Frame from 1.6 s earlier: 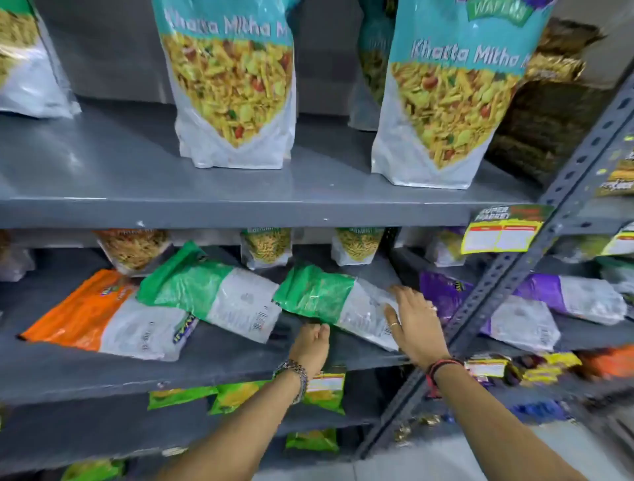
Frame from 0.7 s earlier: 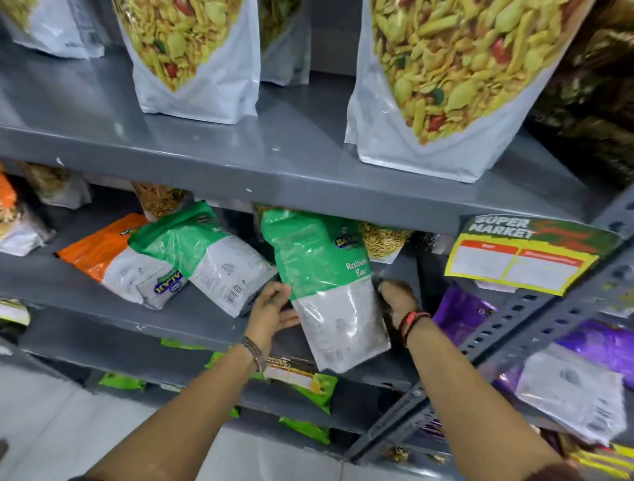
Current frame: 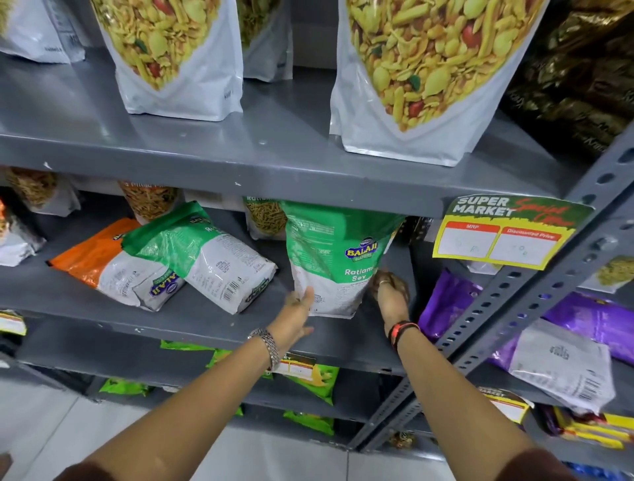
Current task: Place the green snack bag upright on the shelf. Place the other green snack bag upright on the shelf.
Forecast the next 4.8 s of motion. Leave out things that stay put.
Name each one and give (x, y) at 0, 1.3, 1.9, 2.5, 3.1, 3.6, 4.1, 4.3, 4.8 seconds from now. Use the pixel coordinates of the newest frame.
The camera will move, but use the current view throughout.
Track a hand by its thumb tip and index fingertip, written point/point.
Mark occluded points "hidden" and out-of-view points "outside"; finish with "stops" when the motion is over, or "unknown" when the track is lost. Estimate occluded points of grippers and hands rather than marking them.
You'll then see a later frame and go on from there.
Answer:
green Balaji snack bag: (335, 258) (352, 266) (370, 269) stops
green Balaji snack bag: (201, 256) (201, 256) (201, 256) (207, 255) (219, 248) (234, 256) (237, 256) (229, 250) (238, 246)
left hand: (312, 285)/(301, 288) (309, 268)/(320, 281) (226, 315)/(237, 314) (197, 261)/(205, 261) (201, 260)/(196, 254) (212, 253)/(229, 267) (209, 277)/(220, 292) (207, 269)/(221, 278) (189, 250)/(204, 255)
right hand: (377, 272)/(364, 274) (399, 288)/(379, 287) (283, 274)/(277, 280) (239, 242)/(242, 247) (261, 258)/(251, 256) (226, 283)/(208, 289) (273, 244)/(272, 251) (265, 226)/(256, 244) (256, 286)/(251, 284)

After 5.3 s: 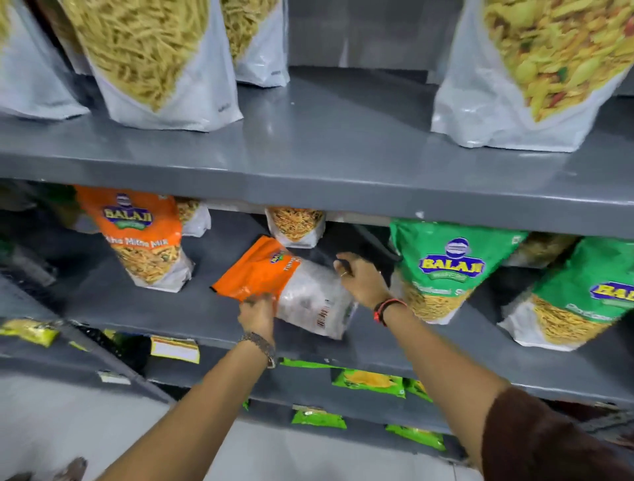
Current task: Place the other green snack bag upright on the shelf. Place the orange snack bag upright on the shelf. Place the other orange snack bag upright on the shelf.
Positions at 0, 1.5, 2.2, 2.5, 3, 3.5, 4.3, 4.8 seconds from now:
orange Balaji snack bag: (287, 288) (307, 267) (287, 266) (291, 260) (299, 251) stops
orange Balaji snack bag: (139, 238) (139, 238) (139, 238) (139, 238) (139, 238) (139, 238) (136, 236) (125, 233)
left hand: (270, 287)/(267, 299) (269, 253)/(284, 273) (265, 295)/(276, 299) (252, 260)/(280, 274) (243, 255)/(265, 263) (127, 275)/(122, 289) (129, 279)/(112, 252) (207, 304)/(202, 283)
right hand: (338, 264)/(336, 261) (337, 272)/(320, 299) (324, 235)/(326, 248) (332, 244)/(313, 251) (333, 290)/(330, 290) (174, 280)/(203, 266) (141, 286)/(182, 254) (294, 313)/(325, 295)

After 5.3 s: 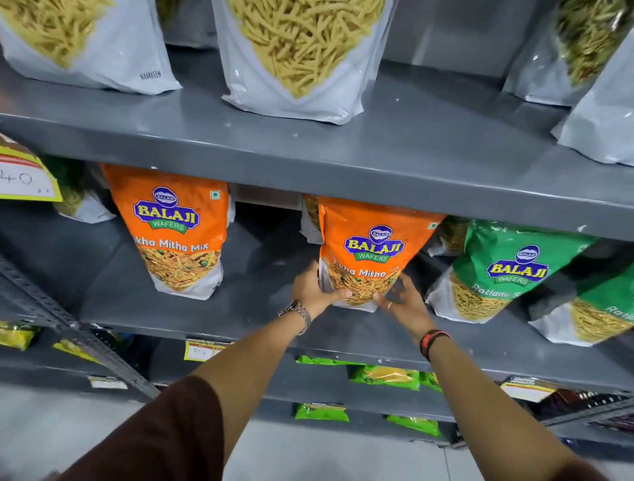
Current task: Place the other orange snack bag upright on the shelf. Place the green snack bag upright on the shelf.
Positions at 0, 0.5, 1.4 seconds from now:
orange Balaji snack bag: (369, 253) (333, 251) (319, 245)
left hand: (355, 292)/(331, 269) (315, 293)/(295, 270) (429, 335)/(409, 305)
right hand: (372, 296)/(389, 273) (336, 297)/(357, 275) (509, 324)/(526, 297)

